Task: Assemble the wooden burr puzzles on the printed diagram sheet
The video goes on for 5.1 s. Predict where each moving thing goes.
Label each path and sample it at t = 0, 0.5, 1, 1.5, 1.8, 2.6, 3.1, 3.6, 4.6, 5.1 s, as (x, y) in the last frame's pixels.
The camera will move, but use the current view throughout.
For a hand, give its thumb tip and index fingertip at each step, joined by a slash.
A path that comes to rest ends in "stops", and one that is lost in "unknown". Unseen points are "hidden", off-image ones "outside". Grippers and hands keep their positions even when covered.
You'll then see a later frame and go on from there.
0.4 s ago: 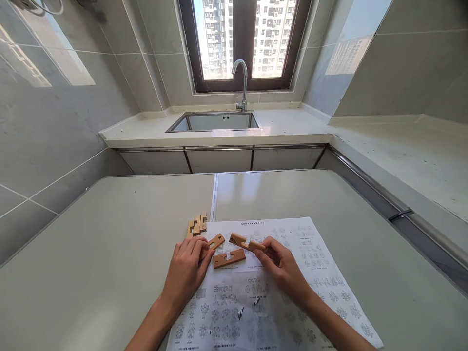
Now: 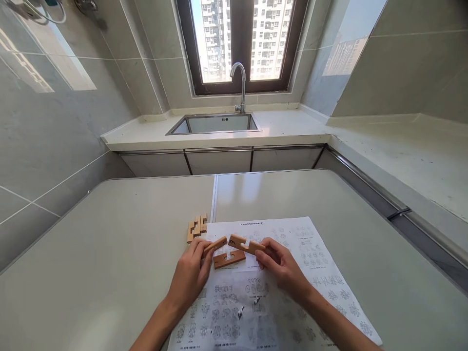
flat notched wooden slat: (246, 246) (242, 253) (244, 255) (243, 260) (243, 261) (241, 257) (243, 261) (240, 261) (248, 250) (245, 247)
flat slotted wooden slat: (215, 246) (221, 245) (226, 246) (229, 245) (231, 246) (244, 255) (247, 260) (246, 263) (249, 255) (249, 251)
left hand: (213, 250)/(216, 248) (222, 254)/(227, 238) (227, 259)/(230, 233) (227, 264)/(229, 236) (229, 266)/(233, 238) (241, 282)/(249, 251) (242, 285)/(251, 256) (240, 284)/(249, 259) (226, 269)/(227, 250) (226, 264)/(223, 263)
right hand: (257, 251)/(261, 260) (251, 258)/(251, 264) (251, 260)/(252, 267) (246, 269)/(247, 275) (245, 270)/(248, 277) (242, 276)/(247, 283) (244, 279)/(247, 286) (241, 279)/(242, 286) (246, 265)/(241, 266) (253, 257)/(252, 268)

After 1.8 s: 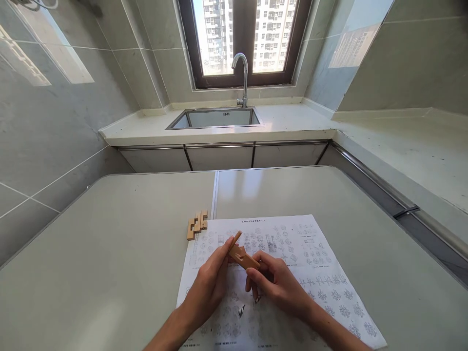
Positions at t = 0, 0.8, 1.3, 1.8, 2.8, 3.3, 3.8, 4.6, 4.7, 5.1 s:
flat notched wooden slat: (244, 259) (242, 255) (244, 259) (241, 259) (249, 248) (247, 245) (245, 251) (230, 300) (231, 306) (232, 299)
flat wooden slat with side notch: (228, 259) (228, 259) (228, 259) (228, 259) (223, 258) (224, 256) (209, 237) (206, 325) (212, 326) (215, 320)
flat slotted wooden slat: (232, 244) (245, 254) (248, 258) (247, 262) (250, 253) (250, 249) (250, 252) (213, 297) (219, 303) (220, 299)
left hand: (230, 265)/(234, 236) (241, 281)/(251, 250) (243, 284)/(252, 255) (241, 282)/(250, 258) (227, 267)/(228, 247) (226, 261)/(223, 260) (201, 237)/(207, 244) (222, 271)/(216, 289) (228, 273)/(219, 292) (233, 267)/(231, 287)
right hand: (246, 269)/(249, 276) (243, 274)/(248, 281) (244, 277)/(248, 285) (242, 278)/(242, 285) (247, 264)/(241, 264) (255, 255)/(253, 267) (254, 261)/(251, 269) (238, 301)/(247, 318) stops

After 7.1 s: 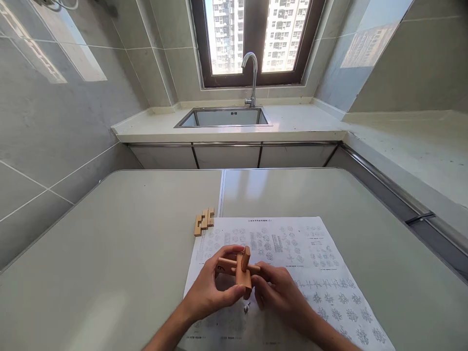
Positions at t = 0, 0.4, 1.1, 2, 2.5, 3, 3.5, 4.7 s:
flat notched wooden slat: (239, 266) (243, 262) (284, 219) (322, 224) stops
flat wooden slat with side notch: (244, 277) (244, 272) (285, 218) (321, 224) stops
flat slotted wooden slat: (245, 259) (242, 255) (284, 219) (321, 224) stops
pale notched wooden block: (198, 225) (198, 225) (198, 225) (198, 225) (202, 221) (208, 224) (259, 273) (266, 248)
pale notched wooden block: (205, 219) (205, 219) (205, 219) (205, 219) (206, 219) (211, 223) (259, 272) (273, 247)
pale notched wooden block: (211, 217) (211, 217) (211, 217) (211, 217) (211, 218) (215, 222) (269, 272) (267, 238)
left hand: (247, 289)/(245, 252) (247, 288)/(244, 250) (233, 256)/(232, 238) (212, 239)/(211, 232) (217, 226)/(208, 206) (227, 229)/(219, 214) (280, 299)/(278, 249) (242, 234)/(249, 247)
right hand: (250, 273)/(251, 291) (258, 265)/(261, 289) (295, 226)/(293, 236) (295, 225)/(291, 233) (266, 243)/(268, 251) (263, 244)/(266, 253) (259, 263)/(254, 272) (269, 244)/(259, 254)

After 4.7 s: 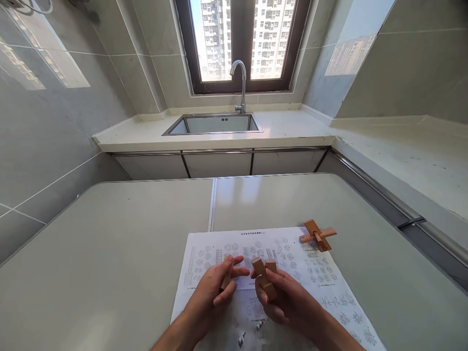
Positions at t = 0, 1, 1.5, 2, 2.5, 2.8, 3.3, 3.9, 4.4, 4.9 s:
pale notched wooden block: (262, 280) (239, 260) (241, 262) (248, 272) (252, 274) (253, 275) (255, 281) (257, 288) (256, 291) (243, 269)
pale notched wooden block: (270, 272) (268, 276) (267, 276) (266, 268) (254, 270) (255, 271) (253, 277) (255, 275) (254, 278) (241, 260)
pale notched wooden block: (261, 271) (260, 270) (261, 284) stops
left hand: (235, 255)/(243, 270) (246, 268)/(246, 248) (247, 271)/(237, 242) (257, 285)/(245, 252) (261, 289)/(249, 254) (262, 292)/(250, 256) (266, 303)/(256, 263) (268, 314)/(259, 268) (266, 312)/(260, 272) (253, 280)/(241, 252)
right hand: (265, 267)/(254, 278) (257, 276)/(256, 276) (256, 277)/(262, 271) (274, 256)/(257, 268) (264, 265)/(258, 270) (262, 270)/(255, 271) (257, 282)/(258, 282) (258, 275)/(263, 282) (261, 274)/(258, 284) (256, 277)/(260, 275)

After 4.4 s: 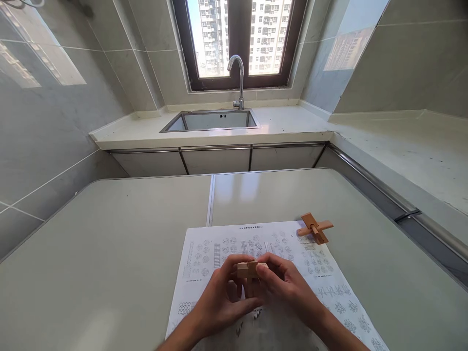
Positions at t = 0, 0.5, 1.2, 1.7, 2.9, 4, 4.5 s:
pale notched wooden block: (251, 280) (238, 258) (234, 253) (238, 257) (246, 271) (248, 280) (247, 276)
pale notched wooden block: (249, 269) (237, 252) (232, 247) (236, 251) (246, 262) (244, 268) (244, 270)
pale notched wooden block: (253, 270) (253, 270) (255, 264) (259, 261) (253, 273) (251, 278) (251, 278)
left hand: (262, 302)/(256, 264) (249, 271)/(238, 246) (243, 259)/(234, 241) (249, 266)/(238, 244) (252, 290)/(248, 254) (262, 312)/(253, 262) (258, 301)/(251, 257)
right hand: (257, 265)/(254, 275) (252, 270)/(257, 268) (255, 265)/(253, 264) (259, 266)/(256, 258) (261, 274)/(250, 266) (261, 268)/(257, 274) (257, 271)/(256, 280)

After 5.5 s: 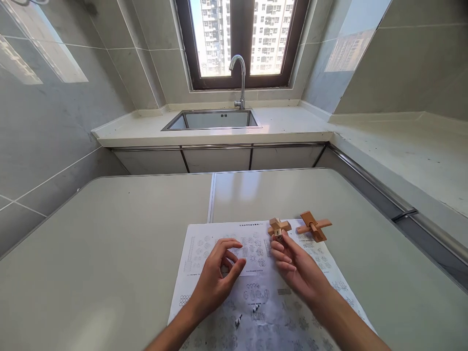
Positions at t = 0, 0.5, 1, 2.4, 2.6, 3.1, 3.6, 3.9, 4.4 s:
pale notched wooden block: (278, 229) (287, 223) stops
pale notched wooden block: (279, 228) (289, 222) stops
pale notched wooden block: (277, 232) (287, 225) stops
left hand: (244, 257)/(244, 249) (246, 261)/(247, 261) (244, 278)/(245, 286) stops
right hand: (279, 231)/(280, 238) (281, 230)/(278, 235) (247, 267)/(252, 277) (248, 271)/(253, 281) stops

